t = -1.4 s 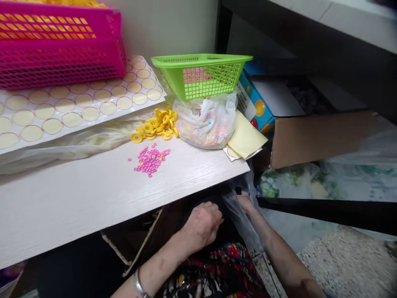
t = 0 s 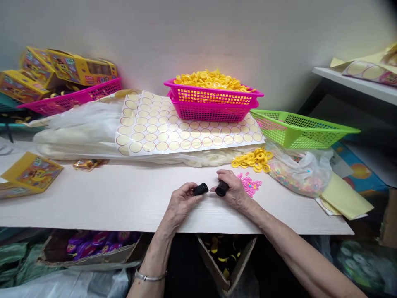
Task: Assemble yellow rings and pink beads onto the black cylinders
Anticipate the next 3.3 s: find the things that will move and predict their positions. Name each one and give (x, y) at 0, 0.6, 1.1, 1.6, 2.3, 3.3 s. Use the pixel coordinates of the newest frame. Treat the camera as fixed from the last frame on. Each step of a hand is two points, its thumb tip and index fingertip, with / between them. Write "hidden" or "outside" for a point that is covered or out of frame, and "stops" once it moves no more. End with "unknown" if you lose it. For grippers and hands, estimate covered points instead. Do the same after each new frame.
black plastic cylinder: (200, 190) (195, 184) (190, 180) (190, 170) (188, 165) (188, 165)
black plastic cylinder: (221, 189) (205, 190) (203, 181) (197, 167) stops
black plastic cylinder: hidden (225, 170) hidden hidden (218, 170) (206, 164)
left hand: (202, 197)/(201, 187) (195, 191)/(196, 184) (194, 186)/(194, 178) (195, 178)/(188, 164) (214, 186)/(219, 183) unknown
right hand: (212, 191)/(215, 183) (206, 206)/(206, 179) (204, 185)/(204, 180) (212, 170)/(209, 167) (221, 175)/(217, 171) (278, 203)/(277, 198)

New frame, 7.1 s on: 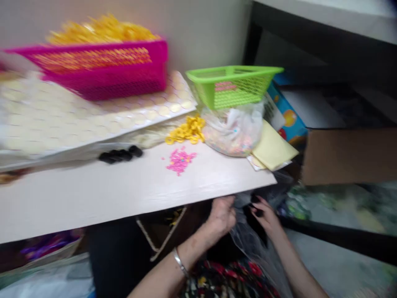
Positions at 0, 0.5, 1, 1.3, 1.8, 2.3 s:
black plastic cylinder: hidden (152, 196) (112, 181) (106, 178) (106, 176) (89, 165)
black plastic cylinder: (255, 201) (167, 192) (136, 171) (132, 172) (135, 167) (144, 151)
left hand: (238, 206)/(248, 200) (152, 199)/(164, 187) (120, 183)/(118, 174) (110, 176)/(114, 170) (112, 178)/(109, 171) (88, 164)/(97, 167)
right hand: (255, 205)/(257, 197) (156, 203)/(149, 194) (134, 176)/(131, 164) (132, 177)/(125, 169) (129, 176)/(135, 172) (147, 156)/(141, 151)

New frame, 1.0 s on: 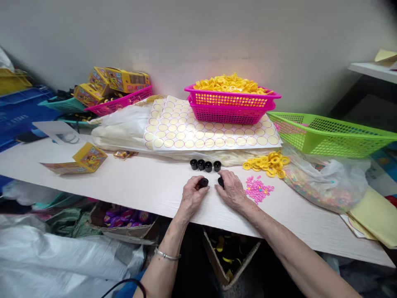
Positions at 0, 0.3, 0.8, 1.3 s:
black plastic cylinder: (203, 183) (197, 178) (195, 176) (184, 163)
black plastic cylinder: (221, 181) (218, 181) (220, 177) (226, 165)
left hand: (210, 187)/(206, 178) (202, 178)/(202, 174) (200, 179)/(196, 172) (186, 162)/(185, 165)
right hand: (219, 185)/(218, 174) (218, 185)/(212, 176) (214, 183)/(218, 181) (228, 170)/(223, 165)

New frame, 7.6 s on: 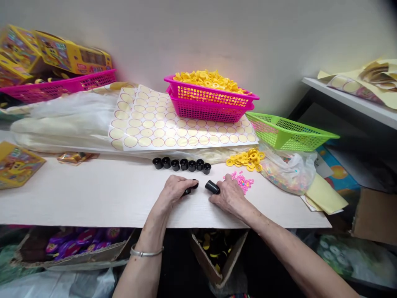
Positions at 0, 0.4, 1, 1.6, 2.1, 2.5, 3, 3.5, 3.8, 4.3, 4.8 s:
black plastic cylinder: (187, 191) (181, 187) (164, 184) (142, 172) (148, 165) stops
black plastic cylinder: (194, 185) (188, 180) (188, 180) (188, 180) (188, 180) (186, 178) (160, 171) stops
black plastic cylinder: (213, 187) (208, 186) (206, 187) (206, 185) (201, 179) (197, 175) stops
black plastic cylinder: hidden hidden hidden hidden hidden hidden (199, 184) (197, 186) (198, 191) (190, 192) (177, 188)
black plastic cylinder: hidden hidden (215, 190) (213, 187) (211, 184) (210, 182) (202, 197) (202, 201) (205, 200) (204, 194) (206, 193)
left hand: (198, 181)/(194, 189) (191, 173)/(189, 181) (164, 177)/(167, 176) (153, 173)/(149, 169) (149, 175)/(145, 164) (189, 183)/(188, 181) (167, 175)/(161, 174) (204, 191)/(205, 180) (201, 188)/(202, 184) (194, 202)/(195, 188) (182, 197)/(179, 187)
right hand: (214, 197)/(217, 190) (206, 197)/(213, 188) (207, 194)/(210, 188) (214, 186)/(212, 184) (199, 174)/(196, 173) (210, 182)/(203, 170) (195, 205)/(203, 171) (200, 208)/(200, 171) (202, 206)/(195, 182) (202, 199)/(199, 192) (200, 205)/(200, 186)

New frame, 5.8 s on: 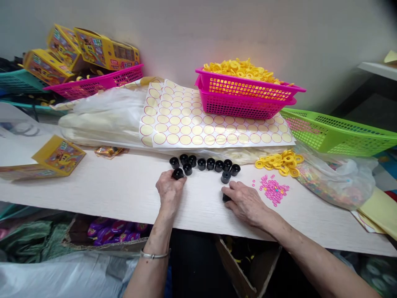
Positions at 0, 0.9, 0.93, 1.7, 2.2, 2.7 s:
black plastic cylinder: (226, 176) (226, 176) (226, 176) (221, 177) (214, 184) (208, 177)
black plastic cylinder: (226, 197) hidden hidden (241, 188) (237, 188) (226, 177)
left hand: (184, 176)/(179, 173) (196, 179)/(194, 184) (196, 178)/(194, 183) (226, 178)/(222, 175) (211, 190)/(214, 187) (212, 181)/(209, 180)
right hand: (229, 203)/(225, 197) (199, 177)/(197, 170) (201, 176)/(199, 170) (238, 196)/(237, 186) (238, 188)/(235, 188) (222, 180)/(226, 178)

